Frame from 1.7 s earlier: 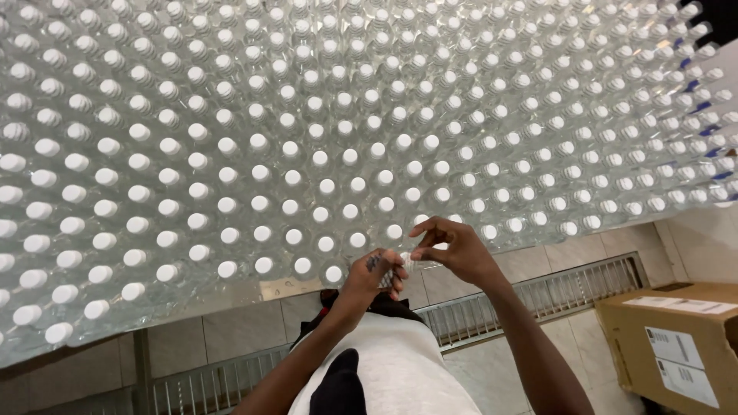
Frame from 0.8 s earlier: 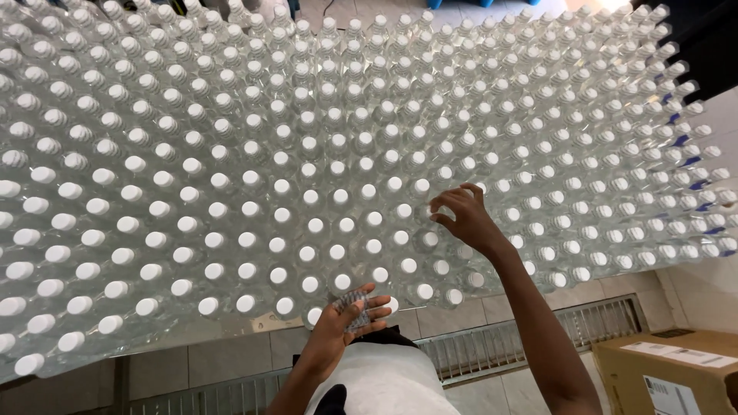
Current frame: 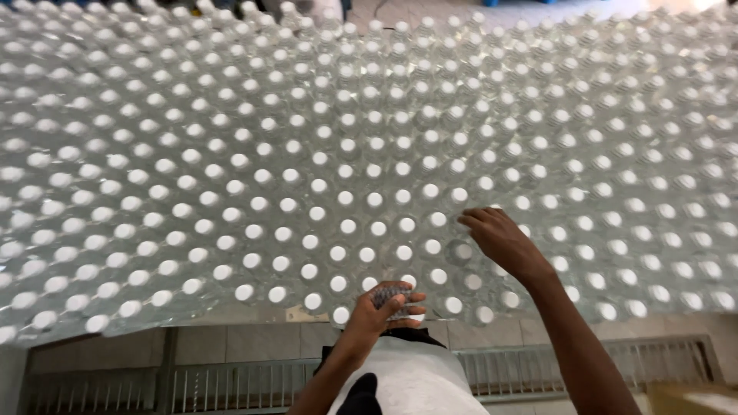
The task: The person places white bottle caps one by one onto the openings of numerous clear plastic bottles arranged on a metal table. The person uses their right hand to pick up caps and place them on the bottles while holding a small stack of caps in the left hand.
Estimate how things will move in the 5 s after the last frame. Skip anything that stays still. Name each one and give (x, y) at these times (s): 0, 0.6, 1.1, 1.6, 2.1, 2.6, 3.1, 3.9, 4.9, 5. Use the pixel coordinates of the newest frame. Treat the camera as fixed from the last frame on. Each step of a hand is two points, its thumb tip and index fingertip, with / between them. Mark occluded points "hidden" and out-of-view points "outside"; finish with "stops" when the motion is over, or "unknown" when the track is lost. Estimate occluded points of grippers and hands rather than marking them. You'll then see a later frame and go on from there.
stack of printed clear cap seals: (391, 302) (385, 290) (411, 293) (394, 303) (377, 304) (375, 306) (388, 298) (384, 328) (369, 337) (368, 337)
left hand: (405, 294)/(413, 288) (401, 284)/(403, 289) (431, 300)/(421, 293) (391, 282)/(410, 280) (378, 287)/(393, 273) (387, 292)/(389, 296) (417, 298)/(406, 303) (391, 334)/(414, 308) (377, 334)/(394, 317) (377, 334)/(394, 319)
right hand: (473, 238)/(456, 220) (467, 233)/(458, 210) (425, 300)/(420, 278) (466, 183)/(469, 181) (465, 204)/(456, 190) (461, 206)/(451, 189) (433, 296)/(432, 266) (450, 297)/(447, 283) (462, 305)/(454, 301) (464, 308)/(455, 303)

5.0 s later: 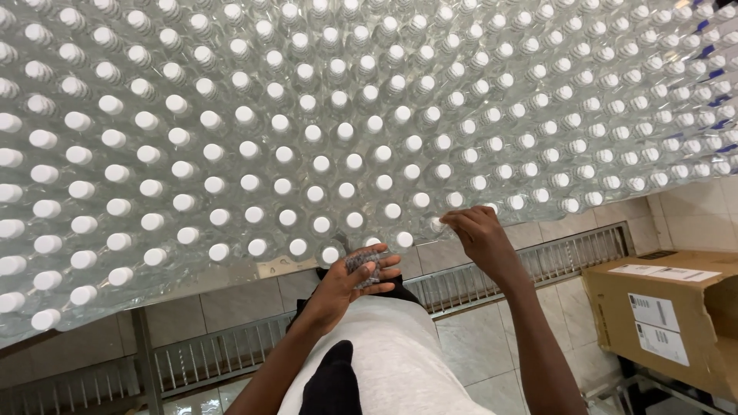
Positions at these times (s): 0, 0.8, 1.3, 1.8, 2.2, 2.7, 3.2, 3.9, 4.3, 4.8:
stack of printed clear cap seals: (363, 267) (364, 265) (370, 261) (381, 251) (384, 240) (382, 253) (381, 254) (371, 243) (380, 240) (376, 246)
single clear cap seal: hidden hidden hidden hidden hidden hidden hidden hidden (401, 235) (403, 159)
left hand: (372, 263)/(385, 247) (373, 259)/(387, 244) (381, 258)/(392, 247) (395, 247)/(403, 246) (411, 240)/(405, 232) (386, 241)/(401, 229) (382, 248)/(394, 233) (393, 235)/(391, 241) (401, 238)/(402, 244) (372, 245)/(389, 224)
right hand: (450, 224)/(440, 221) (444, 232)/(441, 232) (443, 234)/(436, 218) (439, 234)/(429, 222) (422, 233)/(420, 210) (432, 207)/(432, 191) (428, 201)/(427, 201) (425, 212)/(426, 197) (404, 249)/(401, 227) (409, 162)/(402, 155)

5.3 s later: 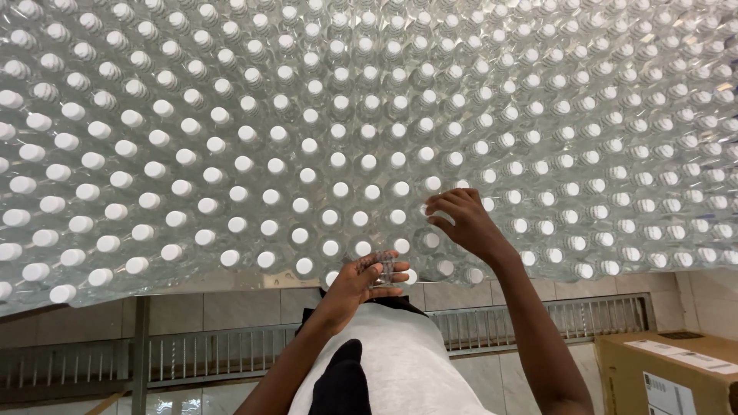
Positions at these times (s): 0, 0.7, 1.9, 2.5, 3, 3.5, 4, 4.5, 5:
stack of printed clear cap seals: (378, 269) (374, 260) (372, 269) (376, 259) (392, 240) hidden hidden hidden hidden
left hand: (380, 264)/(396, 254) (391, 256)/(393, 255) (369, 260)/(392, 246) (385, 261)/(381, 231) (414, 242)/(391, 198) (384, 256)/(362, 223) (357, 256)/(346, 228) (350, 264)/(344, 236) (381, 241)/(387, 200)
right hand: (427, 220)/(428, 216) (425, 225)/(415, 205) (437, 182)/(428, 179) (425, 194)/(423, 166) (408, 240)/(409, 217) (428, 147)/(426, 135) (426, 163)/(424, 159) (423, 164)/(419, 142) (492, 270)/(485, 232)

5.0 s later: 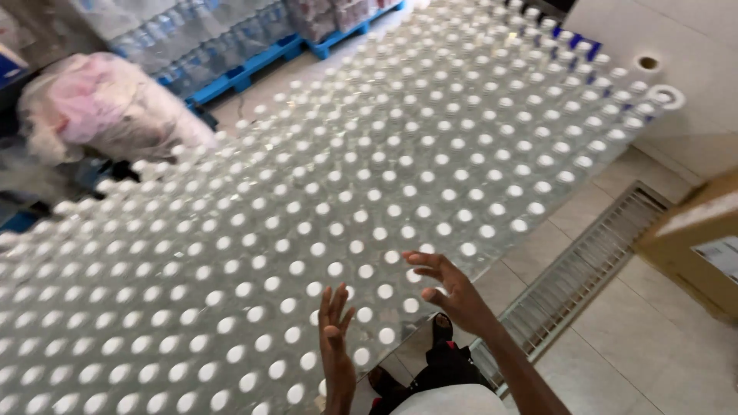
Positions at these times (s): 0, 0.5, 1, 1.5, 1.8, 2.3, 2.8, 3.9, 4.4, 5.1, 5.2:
left hand: (328, 330)/(327, 288) (573, 209)/(552, 191) (728, 114)/(699, 107) outside outside outside outside outside outside/(205, 26) (16, 57)/(18, 90) outside
right hand: (423, 290)/(408, 261) (659, 223)/(642, 199) outside outside outside outside outside outside outside (4, 58)/(5, 75) outside

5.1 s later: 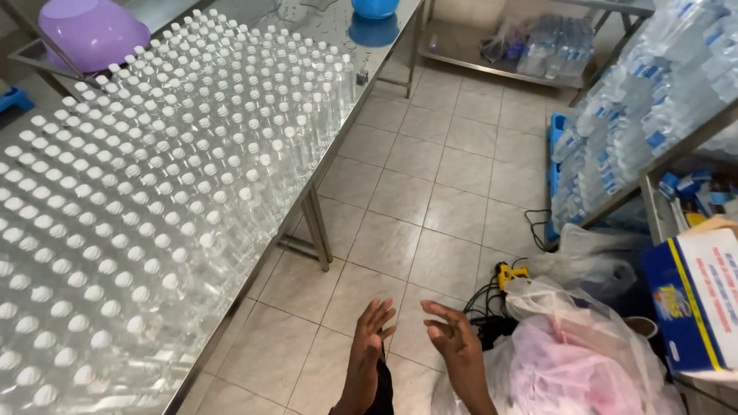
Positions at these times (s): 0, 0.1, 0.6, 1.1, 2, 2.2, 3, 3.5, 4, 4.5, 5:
stack of printed clear cap seals: (361, 77) (361, 77) (361, 77) (361, 77) (362, 80) (365, 69) (364, 30) (365, 32) (367, 56) (361, 59) (359, 58)
left hand: (376, 334)/(379, 298) (380, 280)/(380, 252) (402, 116)/(396, 112) (397, 69)/(386, 74) (363, 80)/(355, 87) (364, 71)/(360, 80) (369, 29)/(362, 39) (369, 32)/(361, 39) (367, 62)/(362, 66) (363, 67)/(357, 72) (362, 57)/(356, 66)
right hand: (432, 325)/(430, 307) (431, 272)/(430, 259) (428, 119)/(424, 116) (417, 54)/(412, 55) (367, 83)/(360, 80) (368, 67)/(363, 67) (368, 30)/(365, 30) (363, 30)/(362, 29) (362, 50)/(361, 49) (354, 50)/(352, 51) (351, 57)/(349, 59)

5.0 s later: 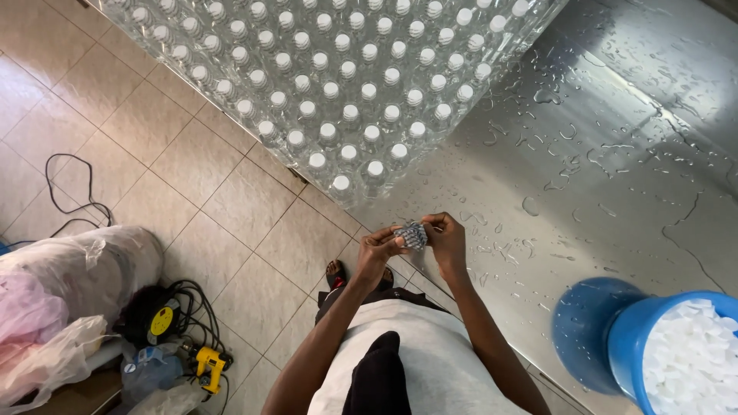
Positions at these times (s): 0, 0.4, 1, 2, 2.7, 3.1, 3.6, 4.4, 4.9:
stack of printed clear cap seals: (412, 235) (399, 238) (266, 236) outside outside outside outside outside outside
left hand: (405, 238)/(404, 227) (390, 238)/(392, 229) (279, 243)/(279, 234) outside outside outside outside outside outside
right hand: (424, 222)/(423, 219) (430, 220)/(424, 215) (286, 238)/(291, 213) outside outside outside outside outside outside

